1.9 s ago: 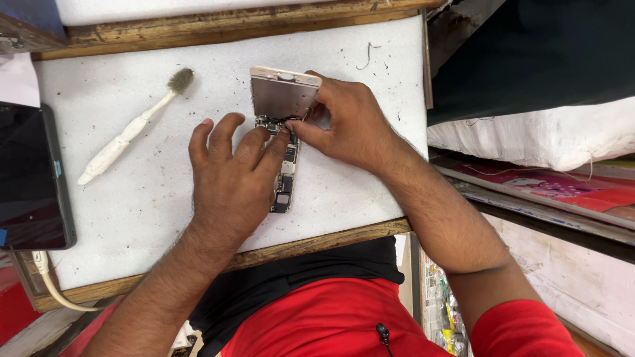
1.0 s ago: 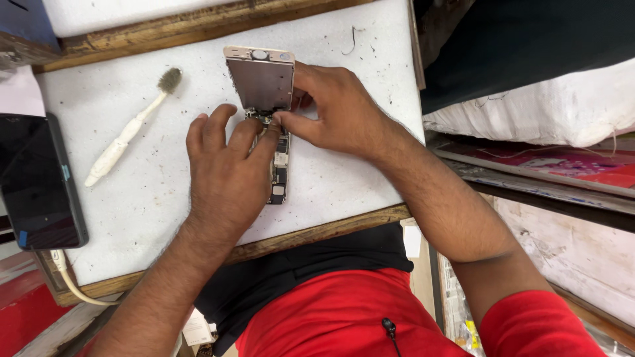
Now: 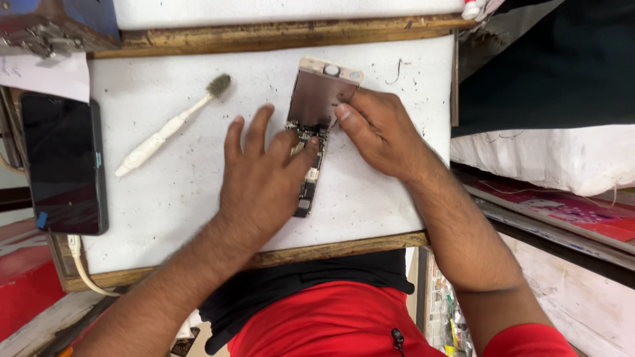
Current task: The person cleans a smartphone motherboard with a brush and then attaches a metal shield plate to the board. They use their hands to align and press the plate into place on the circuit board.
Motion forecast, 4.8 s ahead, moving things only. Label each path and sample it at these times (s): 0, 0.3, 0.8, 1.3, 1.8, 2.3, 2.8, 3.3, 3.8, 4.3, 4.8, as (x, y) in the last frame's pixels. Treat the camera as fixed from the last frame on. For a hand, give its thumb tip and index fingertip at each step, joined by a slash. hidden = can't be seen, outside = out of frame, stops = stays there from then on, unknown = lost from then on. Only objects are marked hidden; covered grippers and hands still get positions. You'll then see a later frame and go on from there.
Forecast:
opened smartphone with attached screen: (314, 131) (314, 127) (309, 129) (310, 128) (308, 127) (302, 92) (295, 81) (293, 86) (296, 89) (295, 94) (295, 94)
left hand: (295, 162)/(311, 145) (287, 170)/(311, 144) (272, 189)/(273, 169) (294, 171)/(299, 144) (324, 204)/(309, 155) (313, 163)/(306, 126) (325, 154)/(303, 118) (283, 125)/(261, 89) (284, 117)/(270, 73) (167, 85)/(166, 75) (212, 86)/(200, 70)
right hand: (341, 109)/(332, 106) (337, 106)/(332, 107) (333, 112)/(330, 107) (334, 112)/(329, 103) (331, 115)/(331, 99) (327, 79)/(323, 39) (320, 69)/(326, 6) (316, 80)/(322, 20) (321, 86)/(321, 34) (372, 46)/(365, 24) (461, 24)/outside

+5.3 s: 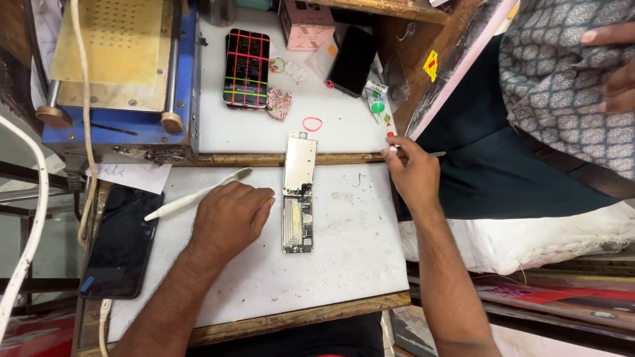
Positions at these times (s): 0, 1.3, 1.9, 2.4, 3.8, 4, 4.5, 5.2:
plain black smartphone: (352, 61) (352, 61) (347, 65) (330, 70) (333, 64) stops
left hand: (268, 202)/(268, 197) (263, 201)/(263, 196) (253, 190)/(251, 181) (255, 195)/(254, 187) (287, 245)/(282, 240) (289, 244)/(284, 238) (287, 243)/(286, 221) (287, 265)/(287, 248)
right hand: (383, 153)/(389, 141) (372, 117)/(380, 116) (333, 98)/(347, 63) (337, 77)/(335, 64) (307, 231)/(302, 224) (309, 230)/(308, 225) (316, 233)/(308, 211) (312, 264)/(309, 246)

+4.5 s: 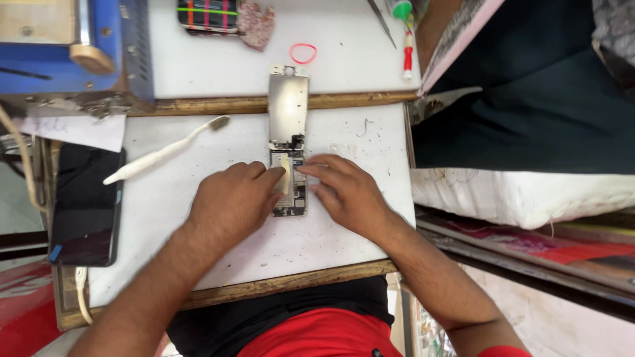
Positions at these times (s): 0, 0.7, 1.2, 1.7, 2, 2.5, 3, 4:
left hand: (279, 200)/(278, 175) (279, 224)/(278, 207) (278, 225)/(283, 209) (283, 237)/(279, 208) (266, 251)/(262, 217) (261, 178)/(255, 163) outside (272, 50)/(274, 23)
right hand: (312, 189)/(302, 164) (308, 223)/(304, 203) (317, 227)/(307, 203) (310, 225)/(307, 204) (309, 224)/(307, 205) (301, 219)/(304, 199) (296, 214)/(300, 194) (298, 214)/(299, 195)

